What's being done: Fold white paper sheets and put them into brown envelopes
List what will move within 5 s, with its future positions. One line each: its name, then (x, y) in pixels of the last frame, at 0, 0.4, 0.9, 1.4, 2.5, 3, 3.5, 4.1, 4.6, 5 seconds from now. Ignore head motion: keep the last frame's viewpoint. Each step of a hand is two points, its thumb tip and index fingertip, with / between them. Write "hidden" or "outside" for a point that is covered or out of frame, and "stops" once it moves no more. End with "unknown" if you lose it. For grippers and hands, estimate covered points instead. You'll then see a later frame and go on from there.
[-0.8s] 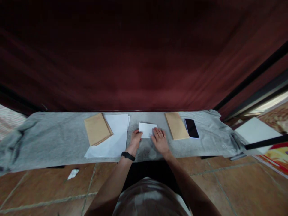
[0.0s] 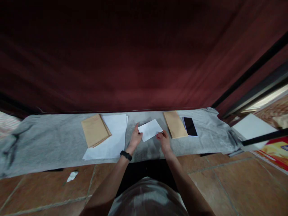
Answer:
right hand: (159, 134)/(159, 131) (155, 139)/(153, 132) (152, 141)/(150, 134) (152, 139)/(153, 131) (152, 138)/(151, 131) (152, 138)/(152, 131) (152, 138)/(152, 130) (149, 142)/(149, 134) (154, 144)/(155, 135) (153, 144)/(154, 135)

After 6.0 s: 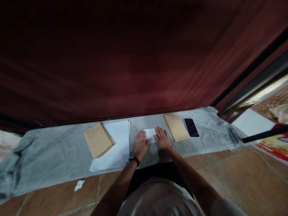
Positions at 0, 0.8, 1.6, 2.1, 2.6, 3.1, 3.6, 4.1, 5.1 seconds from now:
folded white paper: (150, 135) (152, 136) (152, 136) (151, 136) (156, 131) (153, 135) stops
right hand: (156, 137)/(156, 130) (159, 137)/(159, 130) (157, 145)/(157, 137) (157, 145)/(157, 137) (157, 136)/(155, 132) (163, 137)/(162, 132) (157, 143)/(156, 136) (158, 145)/(156, 137) (155, 139)/(155, 132)

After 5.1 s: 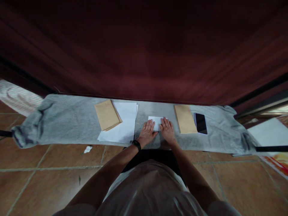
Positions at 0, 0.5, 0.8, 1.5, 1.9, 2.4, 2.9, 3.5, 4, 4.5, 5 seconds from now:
folded white paper: (157, 124) (158, 122) (157, 122) (158, 122) (159, 122) (157, 121) (157, 122) (158, 123) (157, 123) (158, 124) (161, 112)
left hand: (157, 133)/(154, 123) (158, 130)/(158, 121) (162, 127)/(161, 120) (157, 126)/(153, 117) (158, 126)/(153, 117) (167, 126)/(168, 121) (167, 125)/(168, 119) (156, 137)/(157, 128) (154, 139)/(155, 129) (155, 140)/(154, 129) (154, 139)/(155, 131)
right hand: (160, 126)/(161, 120) (162, 126)/(164, 119) (163, 126)/(164, 119) (162, 126)/(164, 119) (164, 132)/(163, 126) (164, 133)/(164, 127) (165, 134)/(163, 128) (166, 134)/(163, 129) (165, 126)/(163, 122) (164, 121)/(163, 118) (168, 117)/(167, 116)

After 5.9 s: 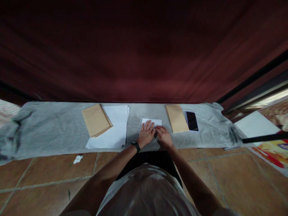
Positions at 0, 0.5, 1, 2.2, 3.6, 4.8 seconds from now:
brown envelope: (95, 120) (95, 120) (95, 120) (95, 120) (84, 122) (139, 132)
left hand: (154, 131)/(154, 124) (150, 127)/(150, 119) (149, 128)/(147, 120) (148, 131)/(144, 122) (94, 130)/(85, 129) (149, 145)/(149, 145)
right hand: (158, 133)/(154, 129) (158, 133)/(154, 128) (159, 133)/(154, 128) (158, 125)/(159, 120) unknown

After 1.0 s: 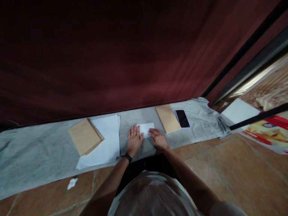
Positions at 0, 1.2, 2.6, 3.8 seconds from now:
brown envelope: (84, 137) (84, 137) (71, 142) (131, 140)
left hand: (142, 134)/(139, 127) (142, 137)/(136, 129) (84, 149)/(73, 149) (143, 152)/(143, 152)
right hand: (152, 137)/(148, 133) (150, 129)/(151, 124) unknown

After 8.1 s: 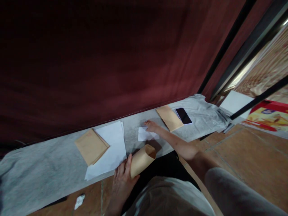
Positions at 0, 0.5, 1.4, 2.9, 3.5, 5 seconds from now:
folded white paper: (148, 134) (154, 121) (156, 139) (157, 140) (161, 140) hidden
brown envelope: (141, 161) (137, 155) (140, 154) (149, 148) (151, 147) (144, 131)
left hand: (134, 173)/(131, 156) (135, 168)/(125, 153) (138, 163)/(125, 151) (147, 156)/(136, 142) (148, 154)/(140, 140) (141, 139)/(138, 134)
right hand: (142, 125)/(143, 126) (158, 125)/(158, 122) (162, 140)/(162, 140) (160, 145)/(158, 146) (162, 144)/(163, 137) (156, 145)/(152, 140)

